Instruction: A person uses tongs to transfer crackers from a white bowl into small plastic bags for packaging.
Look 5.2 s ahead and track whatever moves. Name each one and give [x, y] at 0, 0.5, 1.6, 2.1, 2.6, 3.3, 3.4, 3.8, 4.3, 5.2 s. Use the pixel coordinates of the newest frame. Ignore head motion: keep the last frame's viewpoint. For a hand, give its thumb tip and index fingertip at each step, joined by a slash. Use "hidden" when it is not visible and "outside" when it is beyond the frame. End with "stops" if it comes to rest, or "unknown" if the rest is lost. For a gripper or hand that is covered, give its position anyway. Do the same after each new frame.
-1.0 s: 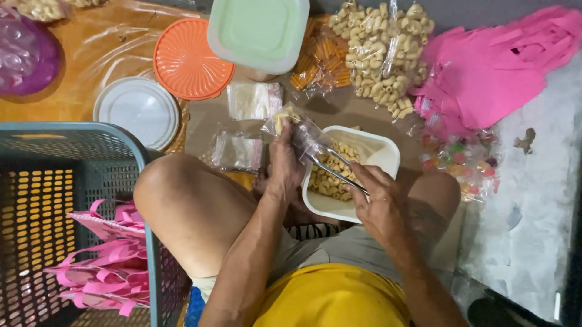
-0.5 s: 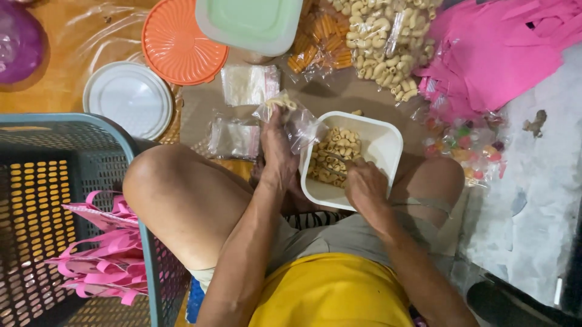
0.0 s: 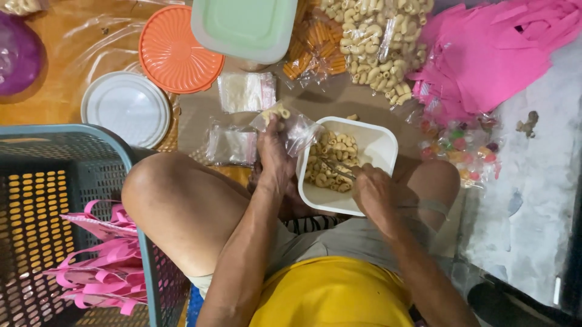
metal tongs: [341, 170] [328, 154] [329, 155] [329, 159] [328, 155] [323, 154] [329, 160] [348, 162] [339, 166] [326, 157]
left hand: [273, 110]/[282, 124] [278, 111]/[286, 120] [278, 112]/[287, 114] [278, 114]/[291, 115] [294, 117]/[299, 116] [282, 119]/[288, 121] [277, 112]/[285, 108] [269, 112]/[268, 111] [268, 118]/[271, 118] [272, 112]/[286, 111]
right hand: [361, 181]/[355, 176] [348, 180]/[345, 153] [346, 179]/[347, 156] [342, 184]/[344, 161] [340, 178]/[340, 153] [337, 177]/[339, 157] [340, 184]/[343, 160] [360, 182]/[357, 163] [353, 177]/[344, 166] [342, 180]/[338, 156]

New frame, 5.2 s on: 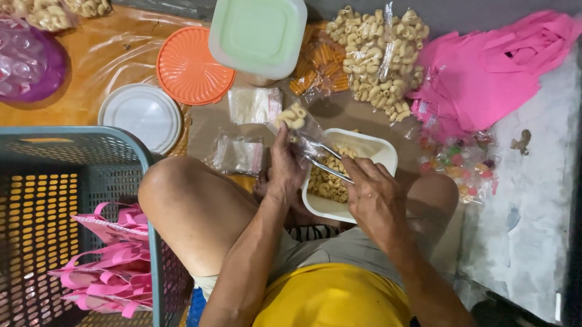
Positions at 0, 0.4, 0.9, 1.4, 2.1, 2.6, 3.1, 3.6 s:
metal tongs: [331, 162] [328, 164] [351, 169] [342, 163] [328, 166] [319, 156] [327, 164] [329, 151]
small clear plastic bag of crackers: [300, 127] [298, 129] [293, 124] [292, 128] [290, 137] [286, 136] [281, 129] [285, 127]
left hand: [281, 120]/[293, 120] [296, 127]/[297, 124] [292, 123]/[286, 114] [282, 123]/[283, 122] [282, 133]/[291, 129] [273, 135]/[284, 137] [263, 129]/[279, 132] [278, 121]/[282, 122]
right hand: [346, 183]/[342, 160] [345, 186]/[341, 162] [360, 185]/[364, 173] [354, 171]/[353, 167] [359, 192]/[351, 171] [344, 184]/[342, 164] [342, 187]/[343, 166] [346, 175]/[343, 151]

